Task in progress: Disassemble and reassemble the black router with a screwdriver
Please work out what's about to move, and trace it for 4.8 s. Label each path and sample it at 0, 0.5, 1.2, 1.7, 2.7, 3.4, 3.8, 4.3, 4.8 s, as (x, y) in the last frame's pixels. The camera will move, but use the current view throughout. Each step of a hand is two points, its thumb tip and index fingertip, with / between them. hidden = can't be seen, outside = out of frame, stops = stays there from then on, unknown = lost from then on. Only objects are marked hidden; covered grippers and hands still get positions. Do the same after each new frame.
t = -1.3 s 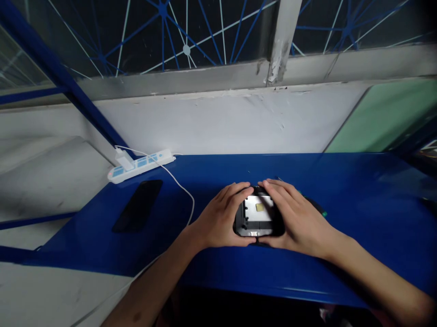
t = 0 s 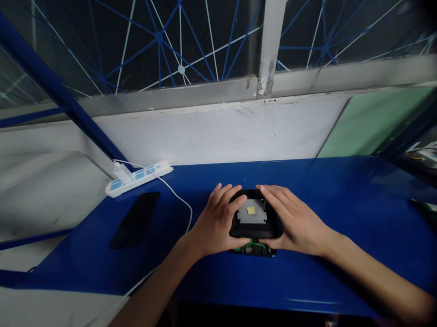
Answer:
black router cover with white label: (253, 214) (253, 206) (252, 211) (253, 203) (255, 207) (253, 225) stops
left hand: (247, 237)/(249, 198) (255, 227)/(261, 189) (261, 255)/(241, 182) (247, 226)/(244, 178) (249, 226)/(250, 188) (242, 257)/(249, 197) (243, 263)/(249, 202) (244, 259)/(253, 206) (243, 257)/(252, 201)
right hand: (260, 238)/(259, 187) (266, 244)/(276, 178) (261, 244)/(271, 178) (261, 230)/(274, 175) (263, 232)/(274, 178) (262, 257)/(256, 190) (261, 260)/(254, 193) (262, 268)/(253, 195) (263, 265)/(254, 193)

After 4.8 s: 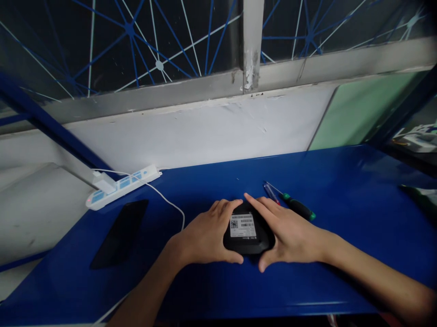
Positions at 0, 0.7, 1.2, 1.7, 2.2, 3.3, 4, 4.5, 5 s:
black router cover with white label: (247, 229) (246, 229) (245, 230) (248, 229) (252, 227) (252, 228) (255, 232) (258, 243) (252, 231)
screwdriver with clear and red handle: (272, 195) (272, 195) (272, 195) (268, 193) (281, 196) (278, 186) (273, 180) (273, 186) (277, 184)
left hand: (240, 264)/(246, 203) (243, 264)/(242, 202) (243, 266)/(238, 204) (248, 266)/(245, 205) (253, 260)/(248, 204) (256, 265)/(250, 205) (256, 274)/(254, 209) (255, 284)/(258, 218) (249, 267)/(250, 208)
right hand: (262, 270)/(247, 194) (260, 273)/(247, 193) (258, 275)/(246, 197) (266, 197)/(263, 190) (273, 187)/(269, 176) (276, 187)/(287, 166) (278, 180)/(289, 171) (276, 181)/(281, 169) (281, 178)/(289, 164)

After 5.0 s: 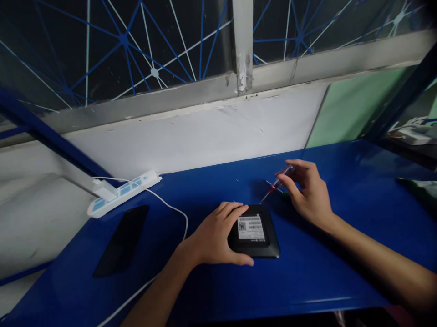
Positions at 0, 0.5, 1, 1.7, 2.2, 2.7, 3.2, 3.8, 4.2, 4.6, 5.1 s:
screwdriver with clear and red handle: (275, 184) (277, 189) (273, 190) (269, 178) (243, 162) (241, 161) (277, 199) (275, 209) (275, 210) (276, 211) (264, 194)
left hand: (252, 269)/(250, 209) (252, 271)/(247, 203) (254, 271)/(248, 204) (254, 270)/(250, 207) (255, 272)/(250, 210) (255, 271)/(250, 211) (252, 271)/(248, 210) (250, 261)/(248, 210) (248, 259)/(247, 210) (247, 255)/(246, 210) (229, 208)/(231, 198)
right hand: (279, 178)/(286, 164) (281, 181)/(285, 167) (276, 183)/(279, 168) (269, 168)/(274, 155) (244, 154)/(246, 145) (241, 156)/(244, 147) (282, 182)/(284, 171) (278, 193)/(277, 182) (277, 195)/(276, 184) (278, 195)/(277, 183) (275, 196)/(286, 188)

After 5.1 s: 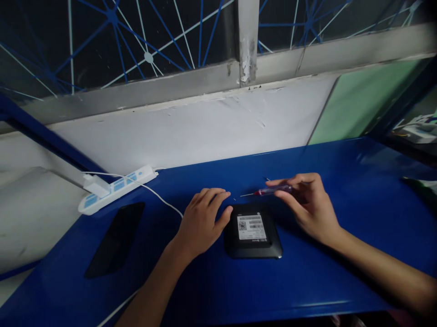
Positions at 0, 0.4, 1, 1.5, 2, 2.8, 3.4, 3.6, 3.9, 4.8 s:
screwdriver with clear and red handle: (266, 192) (258, 197) (264, 196) (257, 210) (256, 212) (278, 188) (274, 188) (275, 186) stops
left hand: (228, 206)/(231, 196) (224, 204)/(231, 197) (219, 206)/(229, 201) (233, 216)/(236, 209) (232, 216)/(237, 210) (250, 249)/(244, 209) (253, 270)/(249, 205) (253, 266)/(252, 204) (252, 265)/(251, 202) (256, 267)/(252, 203)
right hand: (278, 194)/(290, 186) (267, 199)/(276, 193) (277, 186)/(286, 181) (271, 195)/(276, 190) (268, 198)/(274, 192) (285, 176)/(290, 167) (282, 189)/(280, 162) (289, 179)/(280, 161) (286, 178)/(281, 164) (288, 179)/(281, 159)

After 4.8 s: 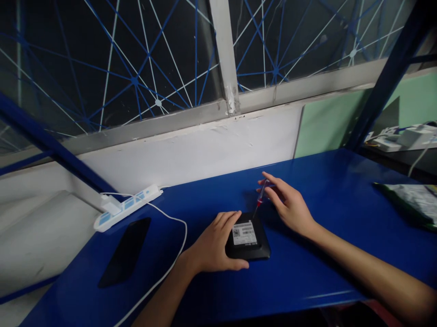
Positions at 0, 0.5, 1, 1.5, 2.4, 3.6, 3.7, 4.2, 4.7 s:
black router cover with white label: (246, 236) (245, 235) (245, 236) (245, 237) (243, 231) (241, 226) stops
screwdriver with clear and red handle: (260, 198) (260, 197) (261, 202) (261, 202) (264, 206) (260, 209) stops
left hand: (247, 271)/(243, 213) (249, 271)/(244, 213) (250, 273)/(244, 213) (247, 271)/(243, 214) (247, 265)/(236, 211) (246, 256)/(233, 208) (245, 256)/(233, 208) unknown
right hand: (268, 190)/(261, 174) (270, 191)/(261, 174) (268, 190)/(263, 183) (267, 191)/(261, 179) (263, 196)/(264, 176) (263, 199)/(259, 184) stops

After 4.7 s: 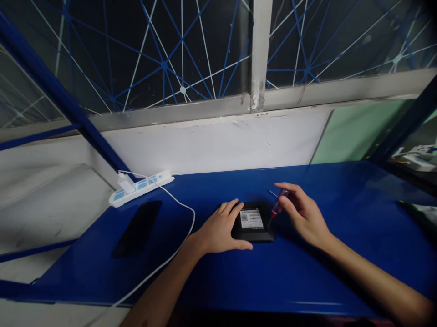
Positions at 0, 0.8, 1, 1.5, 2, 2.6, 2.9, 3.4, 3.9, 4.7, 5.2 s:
black router cover with white label: (252, 222) (252, 222) (252, 222) (252, 222) (253, 222) (253, 221) (258, 226) stops
screwdriver with clear and red handle: (276, 209) (276, 208) (275, 208) (274, 208) (276, 209) (275, 205) (256, 205) (255, 208) (255, 211) stops
right hand: (279, 198)/(275, 186) (280, 199)/(275, 184) (281, 197)/(276, 179) (284, 197)/(276, 180) (280, 199)/(276, 185) (279, 198)/(284, 175) (260, 201)/(260, 182) (259, 206)/(258, 188) (261, 206)/(259, 188) (269, 201)/(260, 186) (266, 203)/(259, 190)

